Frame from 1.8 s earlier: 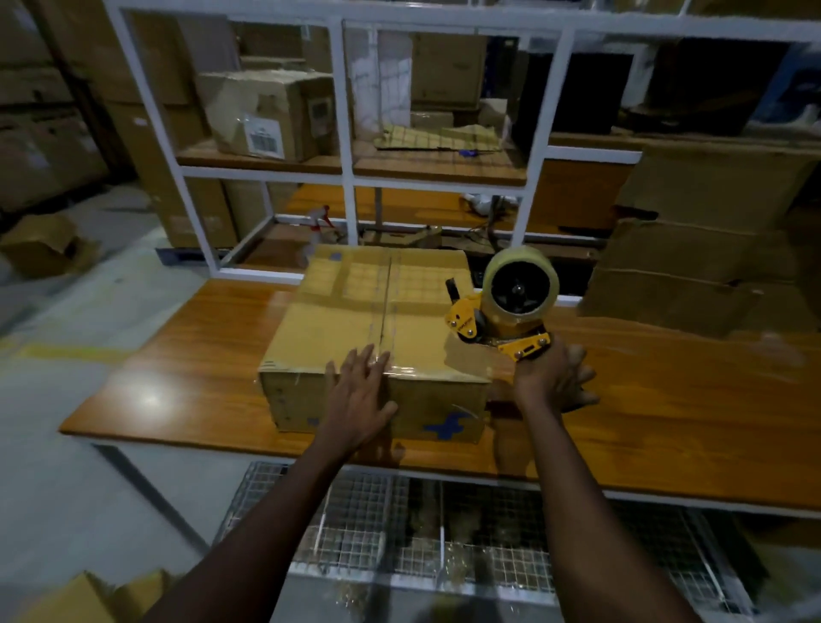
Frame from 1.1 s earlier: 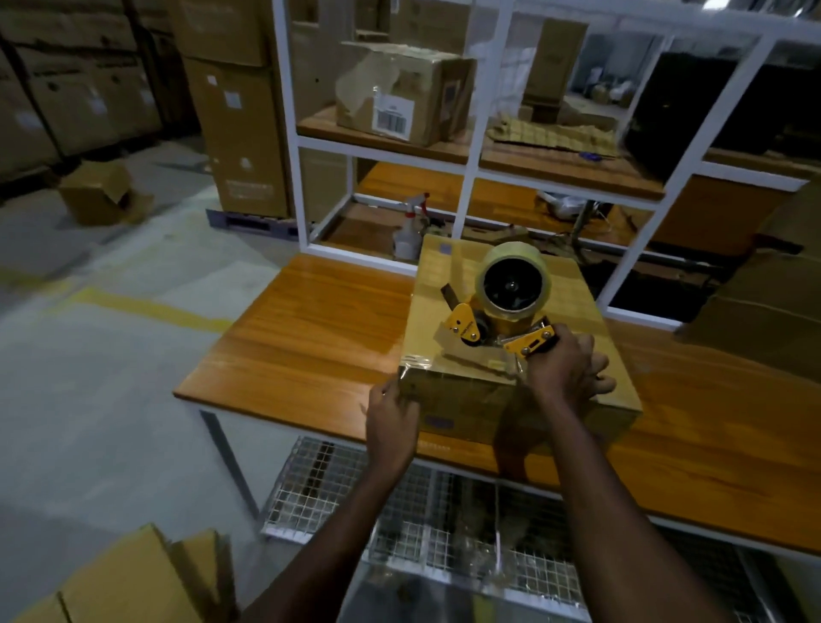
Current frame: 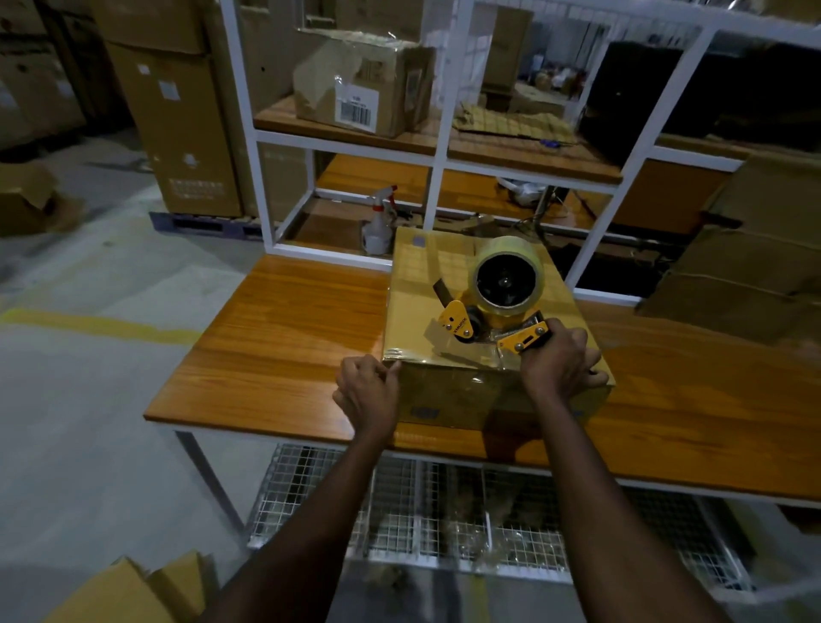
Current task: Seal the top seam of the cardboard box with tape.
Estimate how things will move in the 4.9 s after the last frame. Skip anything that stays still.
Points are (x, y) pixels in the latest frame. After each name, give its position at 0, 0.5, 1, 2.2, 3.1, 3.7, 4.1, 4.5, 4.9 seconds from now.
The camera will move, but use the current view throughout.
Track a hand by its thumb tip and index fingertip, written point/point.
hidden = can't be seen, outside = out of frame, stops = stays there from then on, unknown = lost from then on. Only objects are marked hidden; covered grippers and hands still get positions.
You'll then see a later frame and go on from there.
taped cardboard box: (485, 334) (485, 334) (485, 334) (485, 334) (485, 334) (485, 334) (468, 325) (465, 331) (462, 331)
yellow tape dispenser: (500, 306) (529, 303) (567, 309) (676, 313) (695, 294) (675, 296) (638, 291) (566, 286) (516, 280)
left hand: (396, 366)/(382, 370) (412, 384)/(446, 345) (407, 394)/(451, 349) (530, 400)/(573, 376) (613, 392)/(601, 388) (591, 380)/(579, 339) (558, 387)/(559, 348) (434, 356)/(411, 308) (376, 340)/(374, 319)
right hand: (533, 339)/(538, 336) (557, 339)/(562, 337) (588, 348)/(591, 347) (698, 357)/(699, 358) (716, 328)/(717, 325) (707, 326)/(707, 324) (670, 321)/(670, 319) (601, 317)/(601, 311) (545, 314)/(549, 309)

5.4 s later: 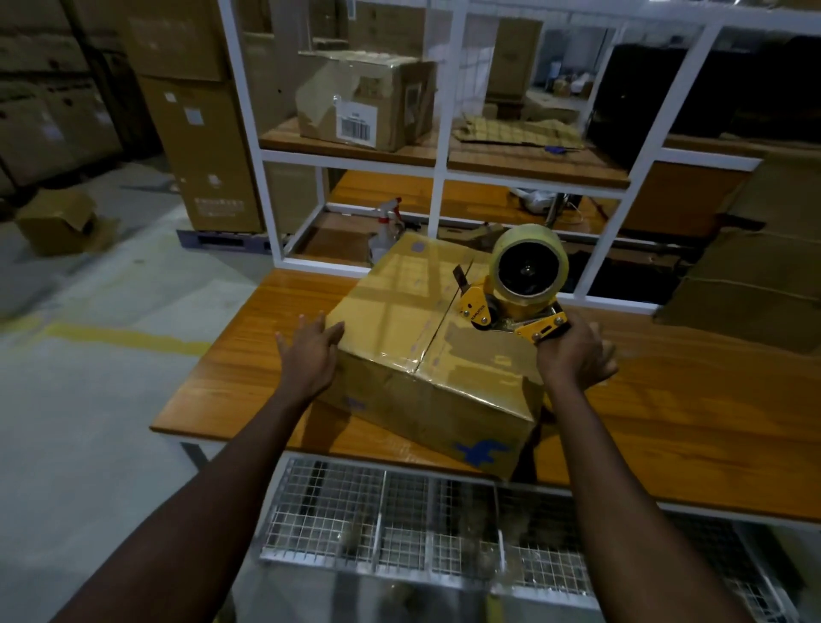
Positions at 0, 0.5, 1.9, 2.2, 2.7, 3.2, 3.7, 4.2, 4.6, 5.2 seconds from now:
taped cardboard box: (434, 349) (432, 348) (359, 349) (378, 361) (413, 354) (394, 339) stops
yellow tape dispenser: (520, 295) (606, 288) (590, 288) (572, 286) (467, 271) (417, 265) (413, 267) (404, 262) (399, 259) (387, 284)
left hand: (334, 343)/(340, 321) (561, 397)/(532, 336) (506, 362)/(462, 329) (527, 397)/(491, 352) (363, 434)/(390, 381) (337, 405)/(335, 350) (333, 307)/(317, 287) (332, 343)/(351, 329) (345, 320)/(363, 333) (325, 348)/(330, 346)
right hand: (555, 329)/(556, 323) (641, 321)/(643, 320) (618, 319)/(619, 319) (601, 320)/(603, 317) (502, 304)/(500, 296) (453, 297)/(455, 288) (440, 302)/(448, 293) (435, 294)/(441, 289) (429, 290)/(434, 288) (422, 310)/(424, 306)

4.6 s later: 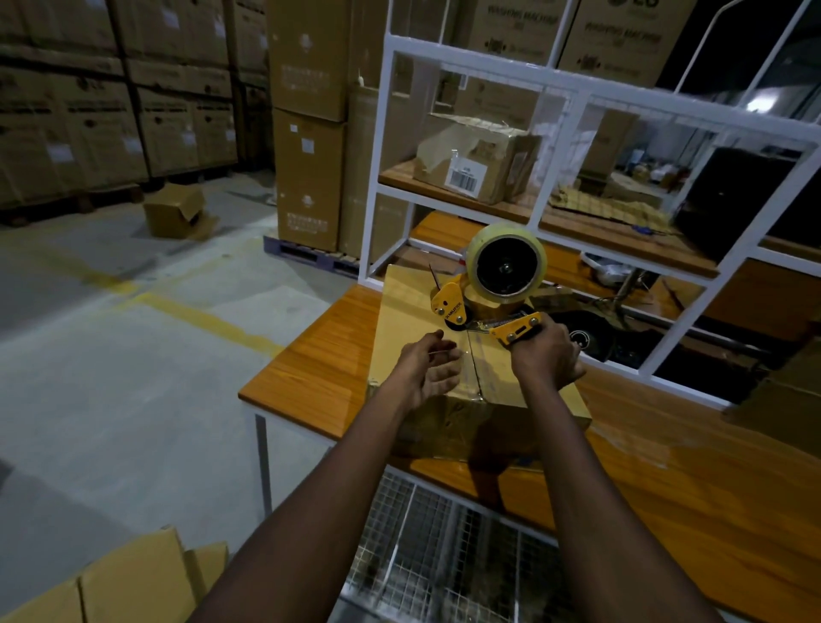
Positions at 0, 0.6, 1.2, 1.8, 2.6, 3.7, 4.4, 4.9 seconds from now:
yellow tape dispenser: (498, 295) (481, 314) (433, 348) (437, 358) (436, 359) (481, 371) (512, 379) (527, 383)
left hand: (442, 336)/(454, 352) (417, 357)/(424, 357) (346, 381)/(345, 388) (361, 386)/(359, 402) (360, 422)/(353, 384) (386, 410)/(373, 379) (426, 426)/(400, 374) (491, 438)/(468, 387)
right hand: (520, 328)/(524, 327) (507, 345)/(510, 341) (469, 357)/(471, 349) (478, 376)/(474, 359) (472, 370)/(475, 360) (520, 392)/(522, 372) (559, 397)/(561, 378) (575, 407)/(577, 386)

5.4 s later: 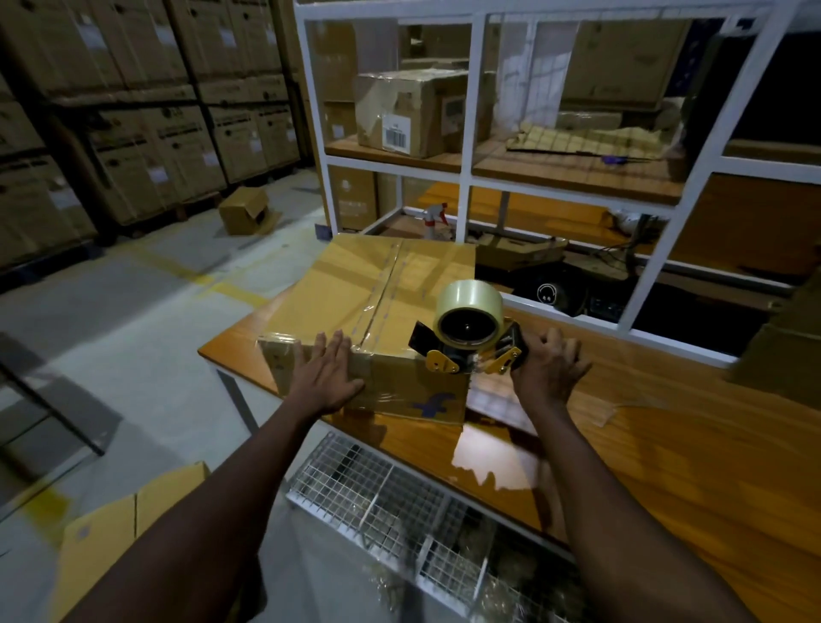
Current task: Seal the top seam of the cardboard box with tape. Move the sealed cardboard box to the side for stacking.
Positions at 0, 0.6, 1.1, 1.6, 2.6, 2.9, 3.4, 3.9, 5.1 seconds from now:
yellow tape dispenser: (470, 339) (498, 346) (508, 358) (517, 384) (575, 395) (597, 421) (599, 444) stops
left hand: (366, 375)/(346, 332) (413, 391)/(406, 338) (445, 396)/(439, 342) (445, 399)/(441, 342) (446, 396)/(439, 341) (448, 396)/(440, 341) (446, 392)/(439, 340) (268, 348)/(258, 319) (264, 343)/(267, 343)
right hand: (524, 365)/(523, 347) (537, 373)/(540, 359) (546, 392)/(548, 371) (546, 412)/(554, 402) (597, 442)/(612, 438) (600, 457)/(627, 465) (594, 470)/(647, 460) (360, 335)/(376, 314) (299, 330)/(305, 313)

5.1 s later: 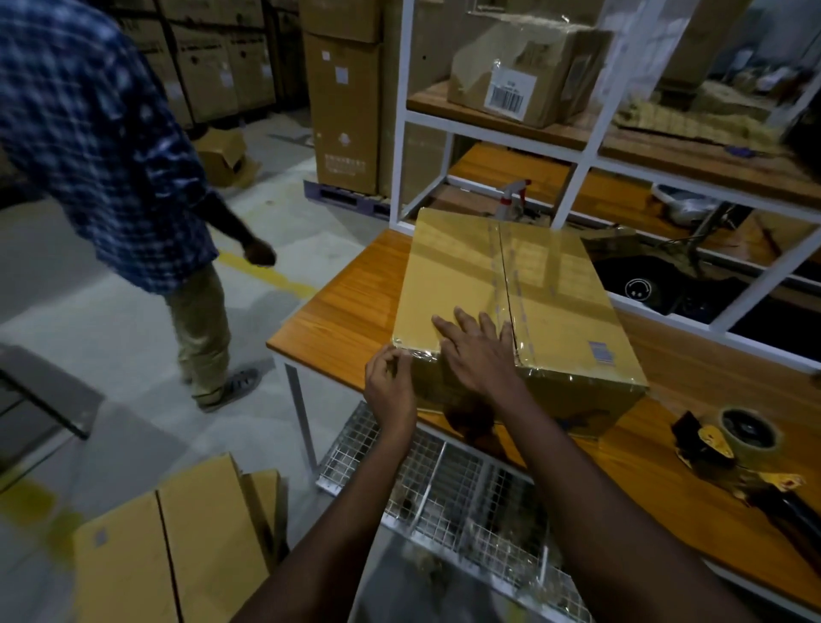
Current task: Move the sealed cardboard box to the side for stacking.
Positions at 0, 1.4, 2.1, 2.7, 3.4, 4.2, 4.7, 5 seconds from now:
left hand: (407, 352)/(408, 351) (394, 357)/(405, 329) (402, 352)/(410, 324) (449, 373)/(455, 340) (628, 394)/(614, 363) (583, 397)/(584, 350) (541, 366)/(514, 334) (430, 350)/(429, 325)
right hand: (442, 336)/(438, 313) (402, 308)/(412, 275) (568, 345)/(594, 323) (601, 356)/(610, 341) (651, 393)/(632, 367) (626, 388)/(626, 375) (615, 354)/(610, 365) (618, 354)/(613, 362)

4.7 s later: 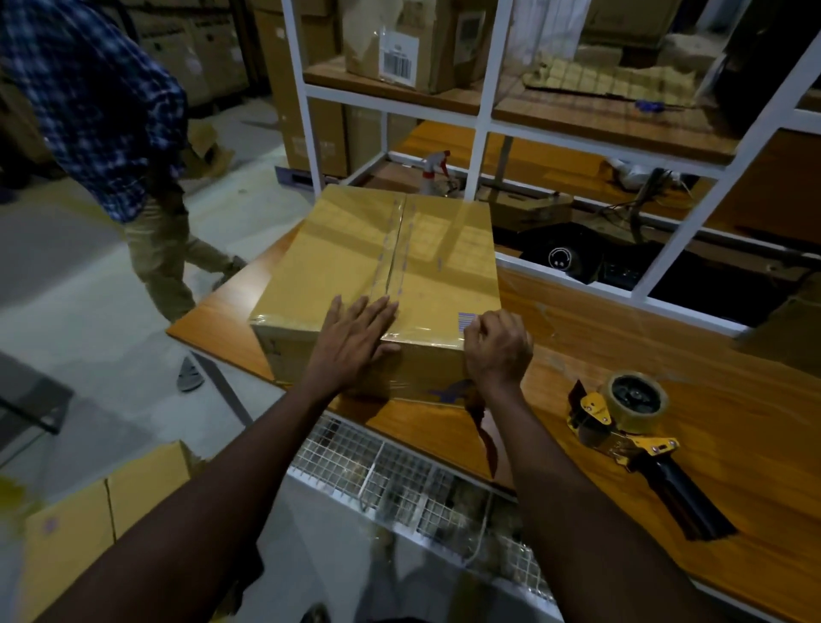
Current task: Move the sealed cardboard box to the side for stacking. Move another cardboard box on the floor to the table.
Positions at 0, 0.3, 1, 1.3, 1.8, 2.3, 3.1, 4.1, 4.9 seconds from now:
taped cardboard box: (387, 292) (387, 292) (375, 292) (419, 301) outside outside outside hidden hidden
untaped cardboard box: (109, 527) (109, 527) (109, 527) (109, 527) (109, 527) (109, 527) (109, 527) (109, 527) outside
left hand: (398, 340)/(387, 310) (291, 330)/(297, 305) (315, 368)/(302, 318) (344, 373)/(331, 318) (744, 438)/(778, 363) outside (415, 386)/(397, 318) (64, 570)/(30, 572) (14, 565)/outside
right hand: (478, 325)/(479, 337) (482, 324)/(480, 333) (425, 377)/(462, 335) (480, 392)/(525, 350) outside outside (493, 357)/(537, 322) (136, 521)/(150, 490) (82, 512)/(99, 481)

